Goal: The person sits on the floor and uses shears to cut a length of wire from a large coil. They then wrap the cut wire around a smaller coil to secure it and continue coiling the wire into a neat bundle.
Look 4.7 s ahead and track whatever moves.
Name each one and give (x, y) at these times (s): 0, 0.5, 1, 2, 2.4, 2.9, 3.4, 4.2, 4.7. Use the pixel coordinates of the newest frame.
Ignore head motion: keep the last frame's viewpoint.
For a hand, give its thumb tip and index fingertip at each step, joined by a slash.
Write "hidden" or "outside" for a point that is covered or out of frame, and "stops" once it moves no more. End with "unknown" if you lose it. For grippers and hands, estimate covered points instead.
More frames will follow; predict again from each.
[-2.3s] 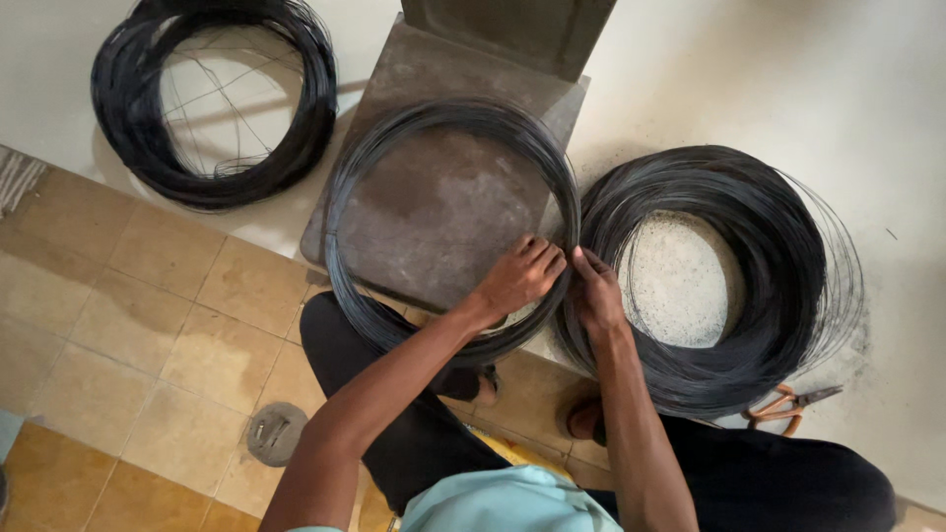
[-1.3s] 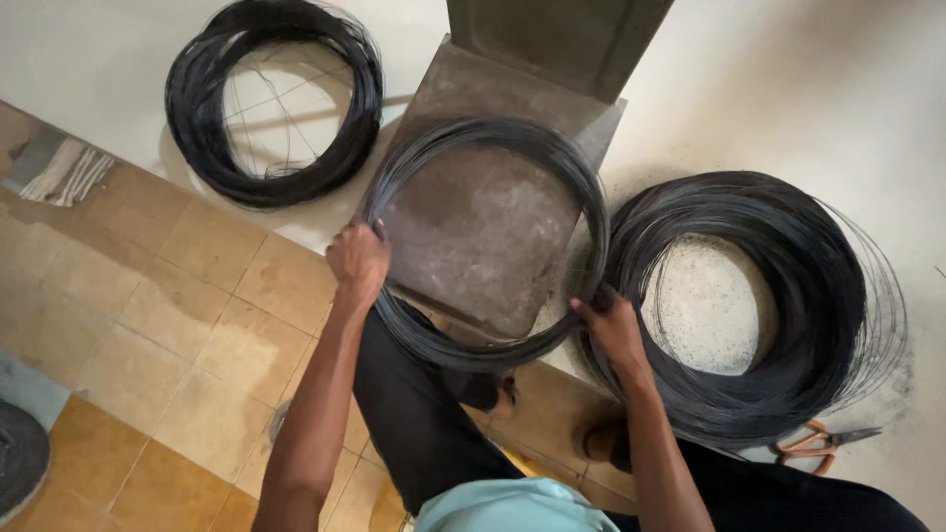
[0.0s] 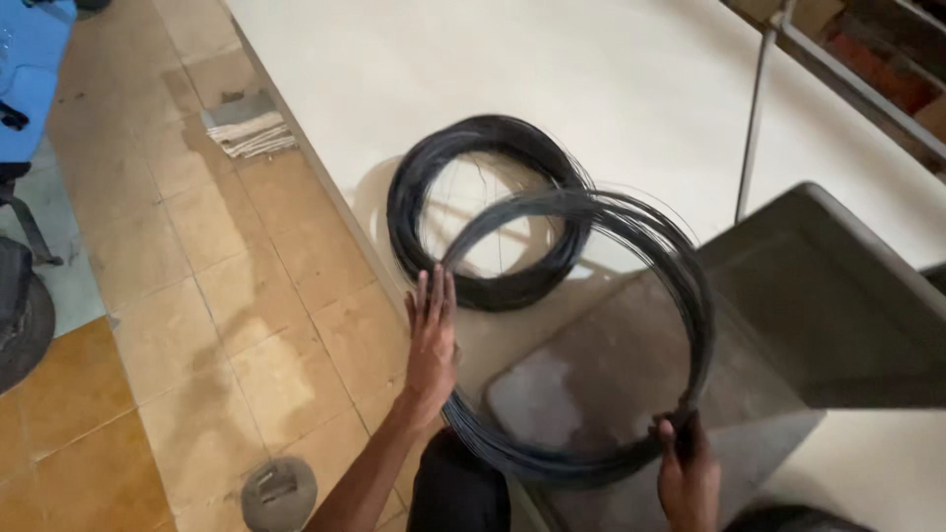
small tied coil of black wire: (573, 337) (494, 224) (497, 231) (501, 216) stops
left hand: (448, 338)/(450, 273) (413, 251)/(404, 210) (412, 256)/(408, 212) (520, 307)/(515, 270) (600, 399)/(603, 354) outside outside outside outside
right hand: (665, 418)/(668, 417) (573, 302)/(561, 277) (558, 287)/(574, 294) (555, 403)/(582, 361) outside/(638, 513) outside outside outside outside

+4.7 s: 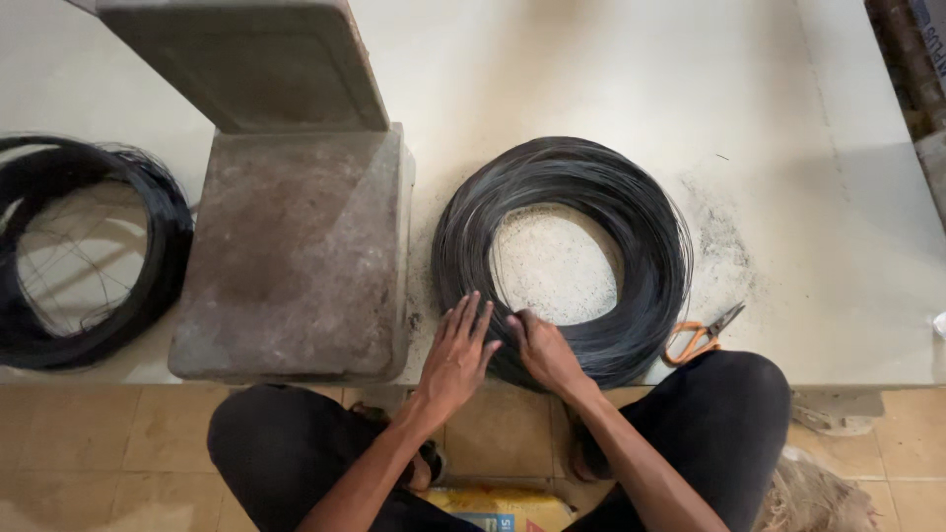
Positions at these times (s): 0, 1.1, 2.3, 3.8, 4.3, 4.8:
left hand: (499, 341)/(491, 302) (485, 334)/(477, 296) (499, 346)/(501, 333) (476, 301)/(474, 313) (471, 289)/(476, 291) (476, 312)/(476, 316)
right hand: (511, 322)/(513, 324) (530, 355)/(518, 318) (576, 390)/(561, 409) (527, 368)/(534, 365) (577, 376)/(597, 382) (672, 321)/(673, 313)

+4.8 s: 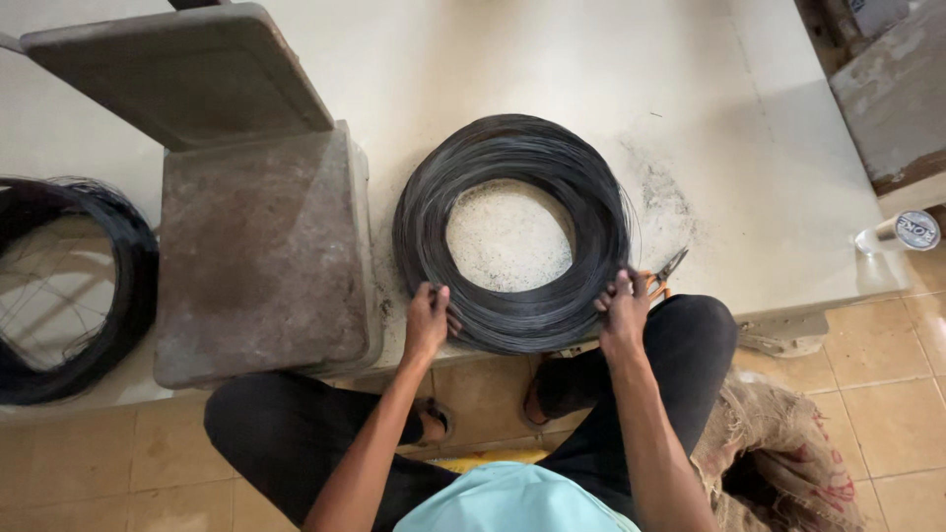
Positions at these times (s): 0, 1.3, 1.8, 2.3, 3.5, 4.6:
loose bunch of black wire loops: (514, 236) (524, 232) (534, 217) (550, 204) (517, 225) (510, 245)
left hand: (443, 288)/(445, 292) (438, 285)/(441, 284) (437, 267)/(434, 266) (458, 261)/(440, 251) (398, 234)/(403, 230) (391, 260)/(397, 250)
right hand: (623, 271)/(624, 264) (605, 293)/(626, 285) (635, 271)/(636, 264) (656, 254)/(653, 249) (627, 251)/(629, 248) (579, 311)/(575, 317)

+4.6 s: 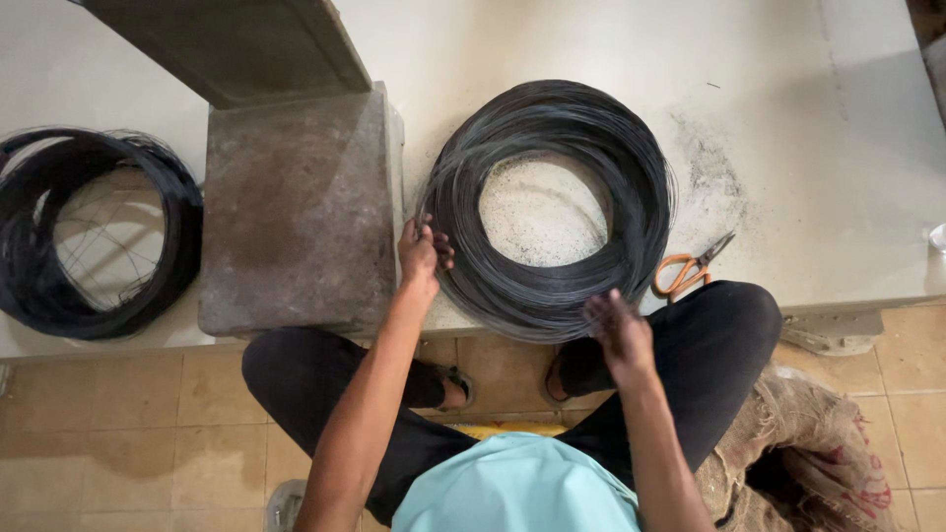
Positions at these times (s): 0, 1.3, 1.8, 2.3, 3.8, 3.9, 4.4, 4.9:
loose bunch of black wire loops: (544, 219) (556, 201) (571, 186) (560, 207) (580, 210) (578, 204) (577, 204) (571, 182)
left hand: (423, 227)/(429, 218) (441, 184)/(432, 181) (441, 164)/(445, 158) (435, 181)/(434, 178) (447, 184)/(440, 182) (448, 185)/(441, 182) (618, 306)/(614, 260) (557, 222)/(579, 221)
right hand: (612, 291)/(607, 297) (669, 236)/(656, 236) (684, 237)/(684, 224) (681, 231)/(675, 223) (718, 217)/(712, 207) (710, 212)/(703, 201) (704, 189)/(692, 175) (614, 266)/(631, 296)

